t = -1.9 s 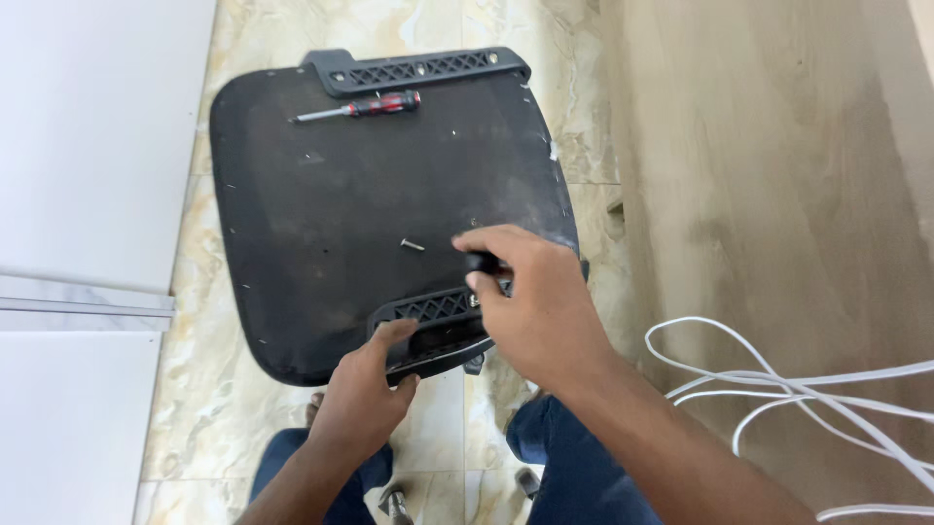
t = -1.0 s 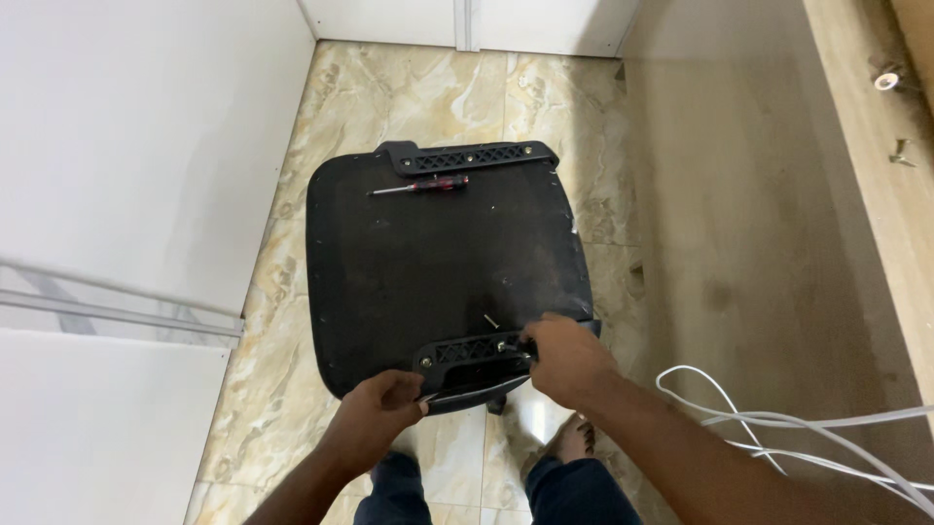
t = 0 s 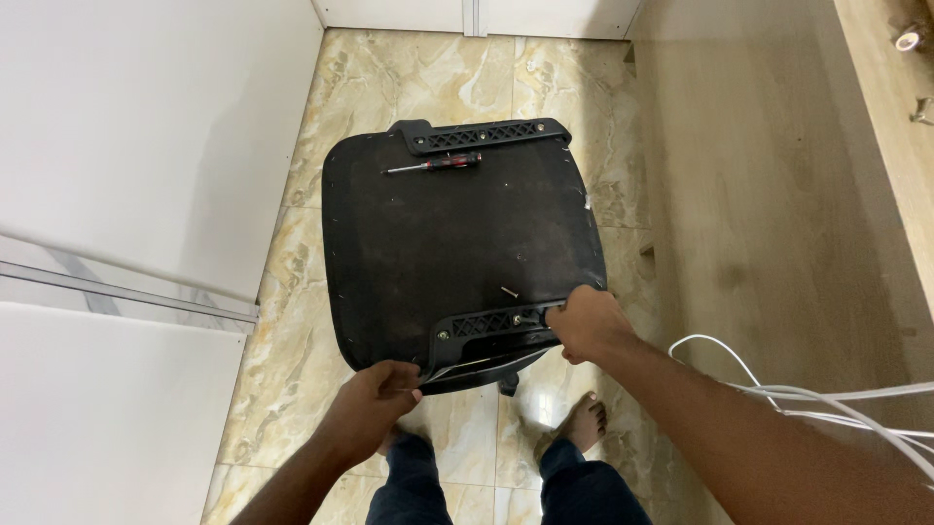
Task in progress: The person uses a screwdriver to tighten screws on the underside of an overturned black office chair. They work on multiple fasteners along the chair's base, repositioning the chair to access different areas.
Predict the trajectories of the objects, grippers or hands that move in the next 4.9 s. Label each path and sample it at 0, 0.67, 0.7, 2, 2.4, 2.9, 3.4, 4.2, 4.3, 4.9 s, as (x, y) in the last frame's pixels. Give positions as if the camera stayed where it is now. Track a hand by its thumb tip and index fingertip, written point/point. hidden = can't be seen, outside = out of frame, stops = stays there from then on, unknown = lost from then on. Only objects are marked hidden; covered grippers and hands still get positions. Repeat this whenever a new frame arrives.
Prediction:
left hand: (416, 392)/(414, 373) (418, 455)/(412, 431) (420, 459)/(414, 435) (437, 381)/(427, 370) (436, 383)/(424, 370) (424, 399)/(415, 386) (420, 404)/(416, 389) (418, 406)/(414, 390) (419, 406)/(415, 392) (407, 417)/(404, 403)
right hand: (556, 315)/(570, 334) (547, 333)/(554, 352) (546, 336)/(554, 356) (548, 321)/(556, 297) (553, 341)/(542, 315) (555, 335)/(544, 307) (542, 322)/(552, 304) (537, 314)/(554, 295) (541, 305)/(558, 302) (535, 321)/(564, 310)

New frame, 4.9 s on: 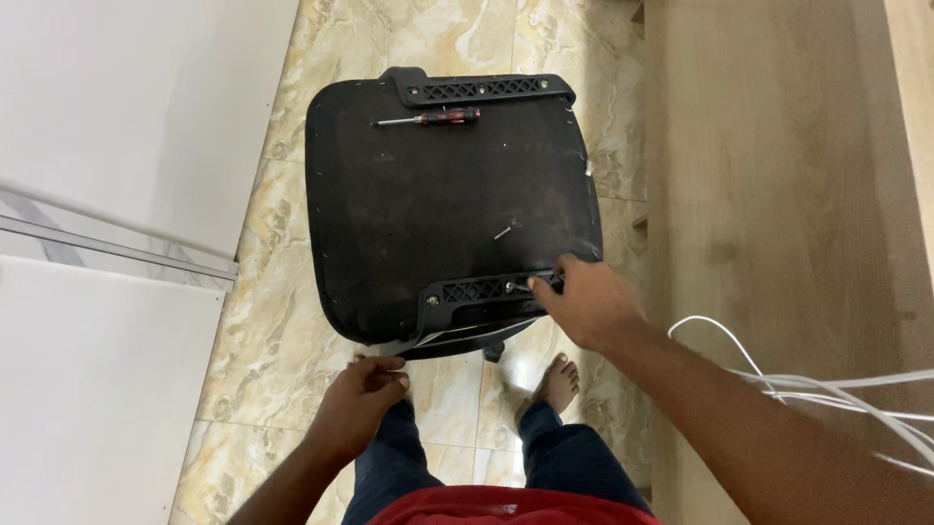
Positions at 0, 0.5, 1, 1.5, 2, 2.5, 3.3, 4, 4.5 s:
black-handled screwdriver: (549, 284) (556, 299) (557, 295) (552, 289) (531, 298) (545, 286) (532, 278) (543, 283) (538, 286)
black office chair seat with armrests: (452, 207) (457, 210) (458, 217) (459, 214) (456, 218) (449, 213) (467, 215) stops
left hand: (404, 377)/(400, 364) (401, 385)/(397, 373) (398, 374)/(396, 365) (405, 375)/(401, 367) (437, 377)/(430, 366) (392, 357)/(392, 348) (390, 283)/(386, 277) (413, 309)/(409, 304) (419, 312)/(416, 307)
right hand: (540, 288)/(569, 279) (570, 295)/(581, 296) (561, 306)/(570, 292) (557, 291)/(571, 266) (531, 301)/(542, 287) (545, 294)/(559, 275) (534, 291)/(537, 262) (544, 282)/(558, 260) (544, 288)/(554, 260)

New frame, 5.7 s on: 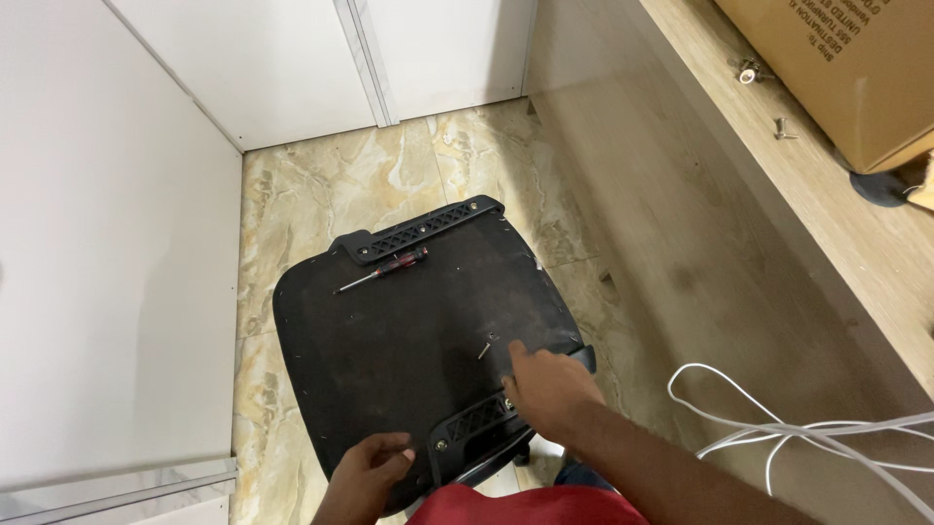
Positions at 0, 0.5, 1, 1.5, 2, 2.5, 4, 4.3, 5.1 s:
black-handled screwdriver: (512, 394) (514, 392) (523, 396) (551, 396) (547, 411) (539, 403) (523, 398) (521, 388) (520, 389)
left hand: (409, 450)/(404, 442) (408, 453)/(403, 445) (404, 455)/(399, 445) (413, 448)/(407, 437) (422, 443)/(416, 431) (406, 452)/(403, 443) (412, 470)/(412, 463) (423, 484)/(421, 475) (404, 446)/(397, 442)
right hand: (510, 383)/(524, 365) (517, 389)/(523, 366) (542, 406)/(532, 386) (553, 396)/(568, 382) (568, 419)/(566, 405) (549, 418)/(543, 393) (526, 391)/(539, 386) (531, 408)/(526, 372) (536, 412)/(522, 389)

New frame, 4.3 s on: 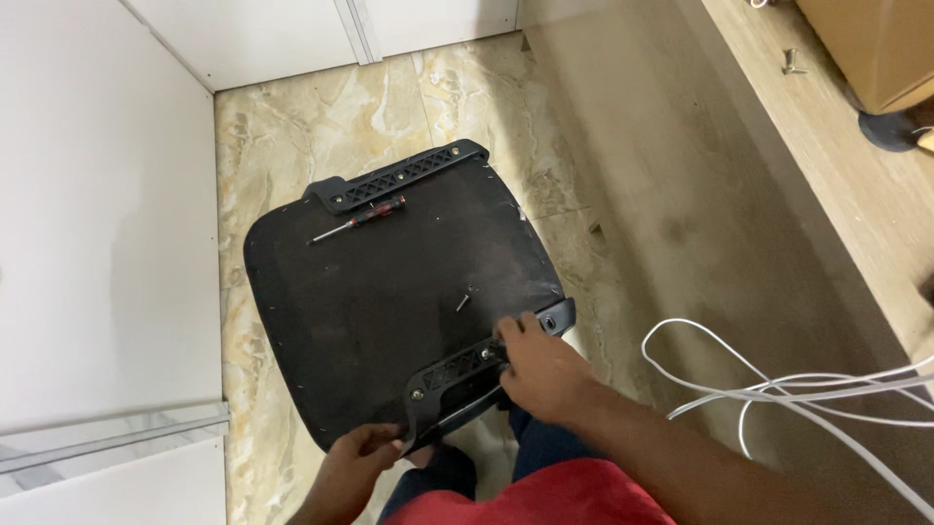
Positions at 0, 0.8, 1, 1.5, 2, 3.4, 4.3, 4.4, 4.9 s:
black-handled screwdriver: (499, 351) (499, 353) (477, 350) (454, 355) (461, 336) (492, 398) (469, 428) (465, 424) (462, 434)
black office chair seat with armrests: (403, 298) (406, 300) (402, 294) (391, 286) (391, 278) (401, 363) stops
left hand: (400, 441)/(399, 432) (382, 404)/(377, 400) (375, 395)/(371, 390) (377, 394)/(376, 387) (388, 377)/(385, 372) (482, 432)/(452, 395) (445, 412)/(442, 383) (444, 408)/(442, 381) (448, 400)/(447, 378)
right hand: (508, 371)/(505, 335) (513, 375)/(501, 352) (481, 360)/(485, 352) (475, 383)/(462, 366) (467, 341)/(473, 337) (479, 407)/(484, 372) (465, 438)/(460, 412) (463, 436)/(457, 409) (458, 445)/(455, 414)

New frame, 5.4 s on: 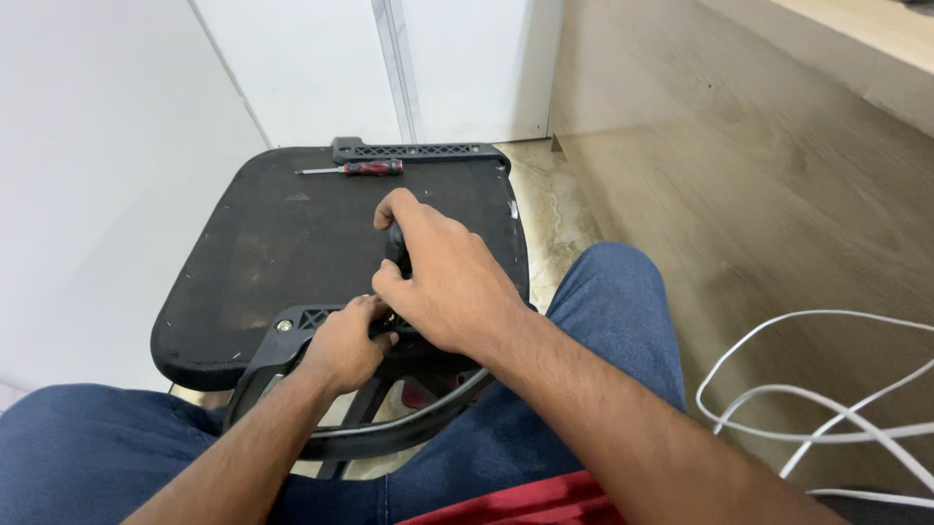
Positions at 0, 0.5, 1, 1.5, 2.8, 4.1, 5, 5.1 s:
black-handled screwdriver: (397, 255) (399, 243) (397, 234) (387, 227) (387, 216) (384, 183) (390, 187) (396, 187)
black office chair seat with armrests: (344, 260) (348, 263) (340, 247) (329, 250) stops
left hand: (392, 339)/(389, 305) (396, 356)/(397, 313) (399, 344)/(366, 286) (390, 330)/(345, 246) (391, 345)/(358, 270) (409, 337)/(398, 296) (415, 344)/(408, 292) (416, 344)/(410, 291)
right hand: (386, 268)/(389, 221) (390, 260)/(398, 212) (391, 245)/(391, 196) (387, 247)/(384, 195) (376, 235)/(384, 189) (388, 200)/(383, 150) (374, 174)/(362, 121) (374, 182)/(374, 145)

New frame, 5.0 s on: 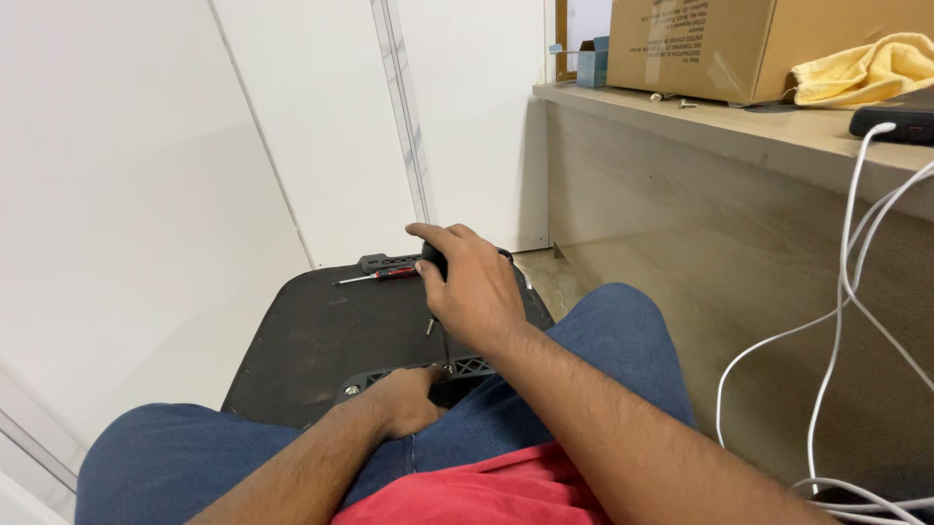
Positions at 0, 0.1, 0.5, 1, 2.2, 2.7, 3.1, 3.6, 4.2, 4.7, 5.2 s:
left hand: (454, 417)/(444, 375) (455, 418)/(446, 374) (455, 418)/(444, 375) (456, 418)/(441, 370) (457, 409)/(447, 385) (454, 411)/(445, 376) (456, 414)/(445, 378) (456, 411)/(441, 378) (452, 414)/(440, 375) (431, 430)/(418, 370) (425, 427)/(405, 373)
right hand: (426, 267)/(417, 233) (426, 274)/(424, 249) (423, 267)/(424, 223) (425, 266)/(413, 222) (427, 268)/(418, 235) (431, 267)/(420, 224) (428, 276)/(423, 238) (429, 281)/(429, 244) (429, 262)/(421, 219) (427, 269)/(429, 238) (442, 270)/(435, 228)

